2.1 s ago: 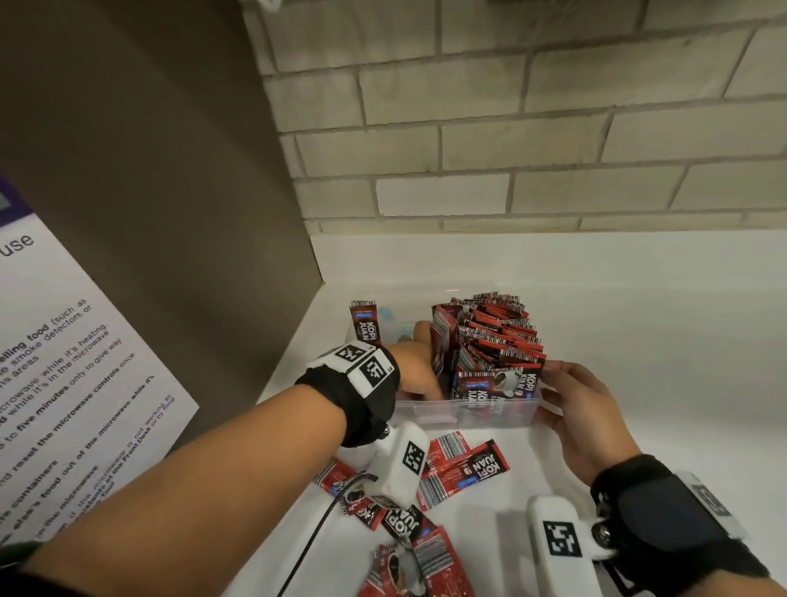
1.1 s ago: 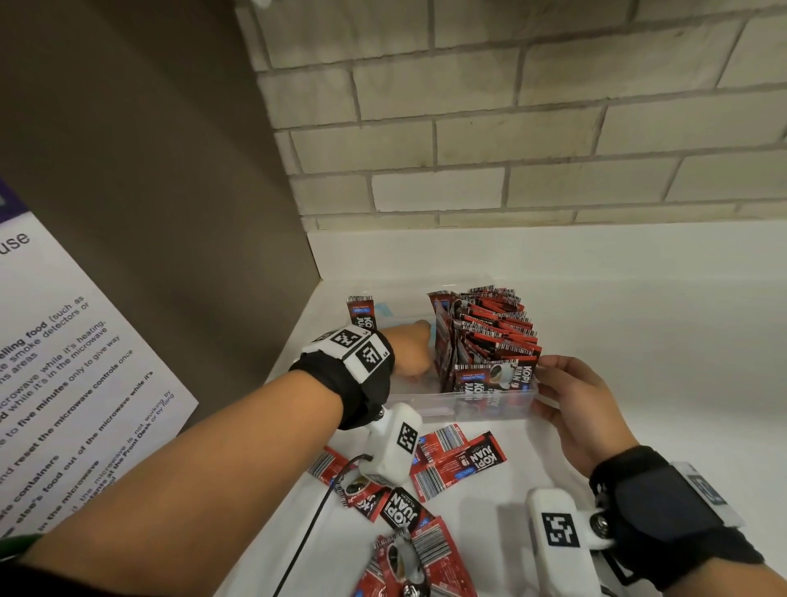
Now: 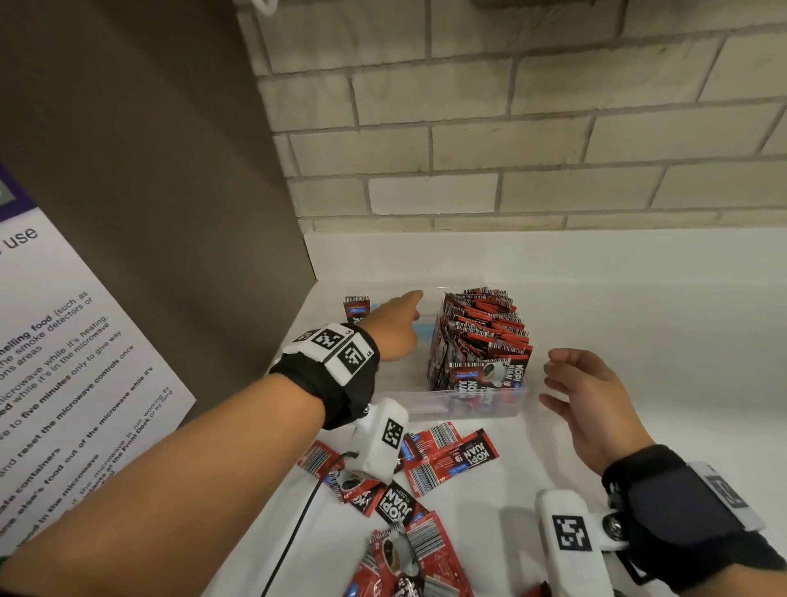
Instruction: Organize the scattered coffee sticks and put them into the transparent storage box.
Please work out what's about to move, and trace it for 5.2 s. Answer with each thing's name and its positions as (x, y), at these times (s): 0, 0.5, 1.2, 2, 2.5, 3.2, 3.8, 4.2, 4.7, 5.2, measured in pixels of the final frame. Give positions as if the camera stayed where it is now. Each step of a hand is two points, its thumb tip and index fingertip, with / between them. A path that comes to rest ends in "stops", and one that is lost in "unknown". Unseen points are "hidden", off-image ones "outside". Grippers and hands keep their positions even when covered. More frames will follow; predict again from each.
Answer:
bunch of red coffee sticks: (408, 548) outside (412, 537) (381, 526) (390, 512) (386, 514) (376, 420) (362, 436) (367, 448) (375, 435)
left hand: (407, 337)/(420, 291) outside/(427, 520) outside/(363, 488) outside/(342, 545) (316, 540)/(324, 488) (360, 534)/(370, 511) (374, 521)/(346, 436) (376, 501)/(356, 439) (365, 500)/(347, 428) (359, 491)/(356, 430)
right hand: (546, 367)/(547, 354) outside/(493, 588) (405, 519)/(394, 453) (387, 575)/(399, 494) (383, 524)/(392, 492) (334, 567)/(337, 516) (344, 459)/(334, 430) (350, 477)/(349, 427) (357, 494)/(347, 427) (370, 475)/(360, 418)

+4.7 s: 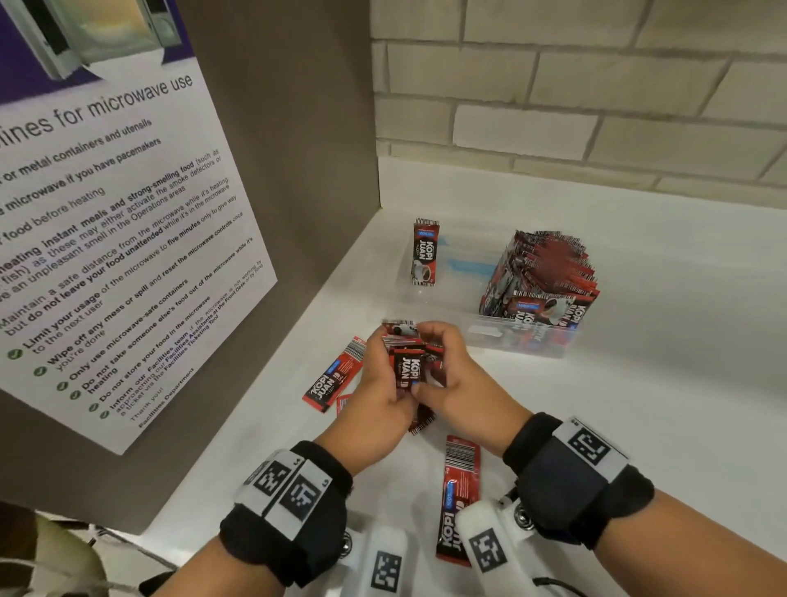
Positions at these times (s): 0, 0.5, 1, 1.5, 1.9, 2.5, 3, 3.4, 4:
bunch of red coffee sticks: (409, 363) (419, 353) (419, 356) (414, 341) (440, 243) (460, 241) (484, 256) (498, 269) (500, 279)
left hand: (414, 392)/(409, 329) (410, 383)/(418, 331) (417, 384)/(422, 325) (421, 362)/(421, 313) (452, 271)/(456, 222) (459, 261)/(464, 227) (480, 269)/(473, 250) (487, 294)/(480, 273) (475, 296)/(482, 248)
right hand: (409, 385)/(410, 327) (422, 373)/(423, 322) (422, 385)/(432, 318) (425, 358)/(408, 323) (450, 273)/(451, 233) (611, 266)/(626, 240) (592, 284)/(560, 290) stops

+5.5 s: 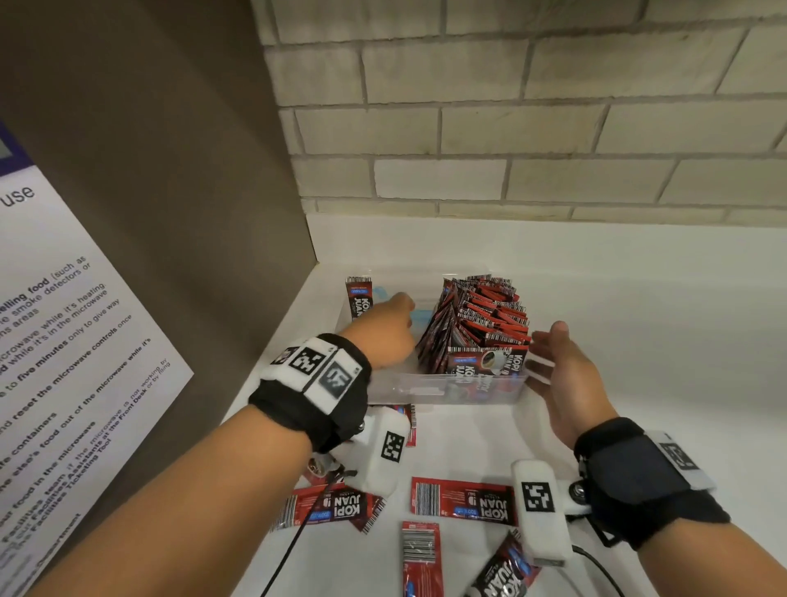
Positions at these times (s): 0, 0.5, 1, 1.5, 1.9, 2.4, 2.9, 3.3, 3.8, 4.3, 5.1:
small bunch of red coffee sticks: (412, 505) (399, 502) (357, 481) (353, 487) (346, 483) (343, 438) (343, 417) (342, 407) (356, 416) (402, 544) (371, 427)
left hand: (399, 334)/(410, 312) (286, 504)/(307, 444) (319, 532)/(315, 476) (321, 524)/(295, 445) (309, 533)/(322, 464) (307, 481)/(305, 428) (309, 441)/(297, 422) (255, 412)/(248, 421) (319, 437)/(332, 415) (330, 537)/(341, 490) (354, 465)/(347, 407)
right hand: (554, 323)/(525, 334) outside/(474, 554) (351, 524)/(349, 463) (345, 482)/(356, 413) (349, 476)/(351, 445) (312, 496)/(327, 430) (318, 475)/(311, 420) (329, 461)/(307, 418) (310, 443)/(297, 425) (416, 584)/(381, 546) (324, 449)/(323, 408)

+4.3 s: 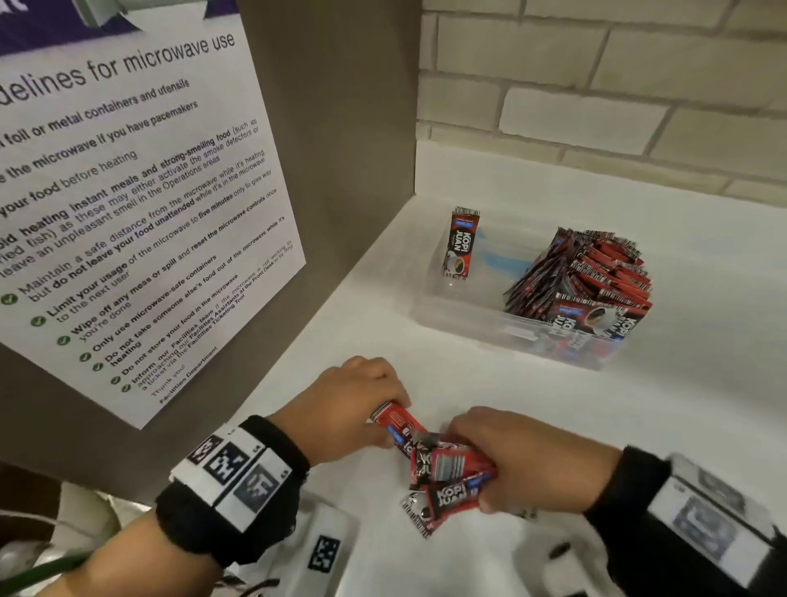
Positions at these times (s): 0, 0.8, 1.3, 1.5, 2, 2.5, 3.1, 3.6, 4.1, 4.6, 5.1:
small bunch of red coffee sticks: (443, 470) (438, 359) (430, 340) (430, 349) (430, 345) (432, 297) (508, 266) (521, 288) (545, 284) (531, 282) (538, 284)
left hand: (401, 434)/(416, 399) (440, 377)/(445, 325) (424, 369)/(441, 322) (424, 379)/(438, 334) (422, 386)/(438, 307) (433, 319)/(452, 277) (504, 280)/(524, 249) (506, 300)/(498, 274) (528, 297)/(532, 274) (510, 295)/(518, 272) (511, 287)/(534, 260)
right hand: (478, 493)/(448, 454) (414, 357)/(418, 321) (427, 372)/(426, 328) (421, 379)/(425, 328) (423, 382)/(421, 327) (430, 333)/(450, 287) (716, 289)/(758, 265) (659, 284)/(614, 283) (665, 289)/(600, 280) (675, 293)/(607, 289) (681, 293)/(624, 291)

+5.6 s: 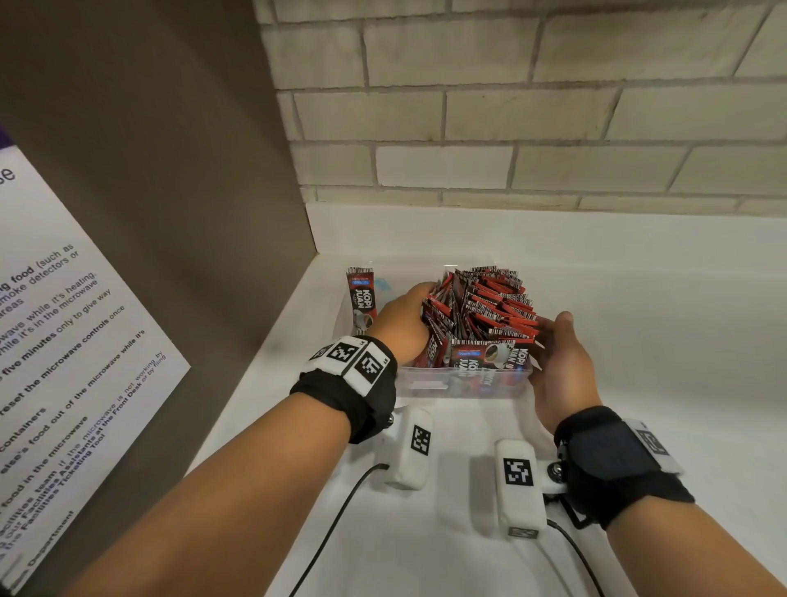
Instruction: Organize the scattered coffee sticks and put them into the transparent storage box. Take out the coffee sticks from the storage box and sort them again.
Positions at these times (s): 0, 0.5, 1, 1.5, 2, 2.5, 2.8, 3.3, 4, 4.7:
small bunch of red coffee sticks: (437, 325) (439, 325) (441, 325) (466, 313) (462, 314) (458, 316) (455, 316) (460, 315) (443, 320) (443, 320)
left hand: (416, 320)/(438, 286) (416, 330)/(423, 276) (426, 296)/(446, 303) (446, 265)/(452, 288) (461, 261)/(479, 293) (463, 271)/(452, 290) (433, 270)/(436, 281) (446, 262)/(434, 276) (434, 287)/(449, 289) (424, 303)/(438, 279)
right hand: (562, 313)/(519, 318) (561, 316)/(519, 319) (557, 311)/(513, 307) (543, 305)/(496, 305) (533, 309)/(490, 311) (549, 308)/(545, 284) (564, 311)/(552, 285) (562, 308)/(545, 282) (568, 272)/(541, 262) (572, 284)/(546, 273)

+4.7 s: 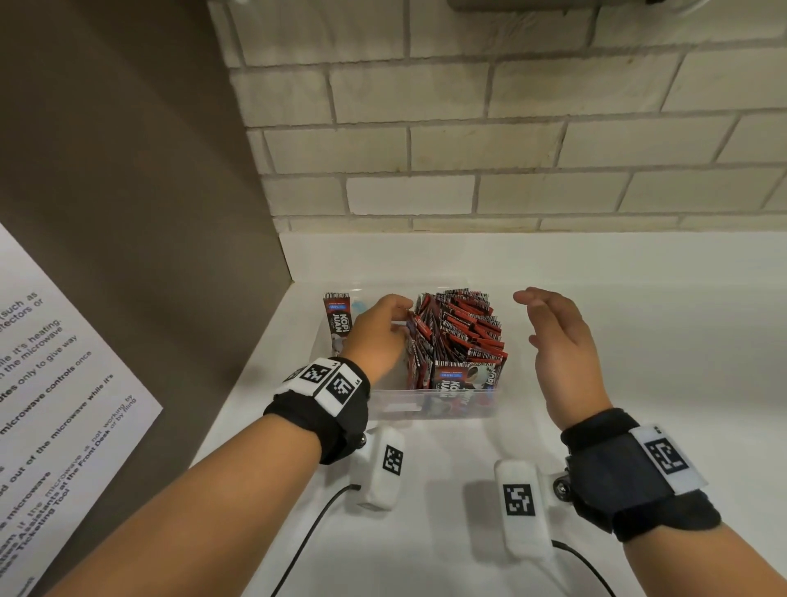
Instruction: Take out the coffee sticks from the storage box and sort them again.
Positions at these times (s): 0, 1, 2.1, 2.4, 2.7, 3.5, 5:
few red coffee sticks: (475, 374) (477, 374) (479, 368) (481, 365) (492, 352) (531, 338) (526, 365)
left hand: (399, 328)/(412, 303) (361, 344)/(386, 324) (393, 364)/(413, 337) (397, 367)/(408, 330) (389, 365)/(401, 325) (420, 372)/(411, 328) (418, 356)/(411, 326)
right hand: (535, 304)/(511, 294) (482, 350)/(472, 336) (496, 361)/(487, 356) (503, 345)/(494, 344) (514, 334)/(516, 334) (556, 336)/(554, 326) (560, 382)/(530, 352)

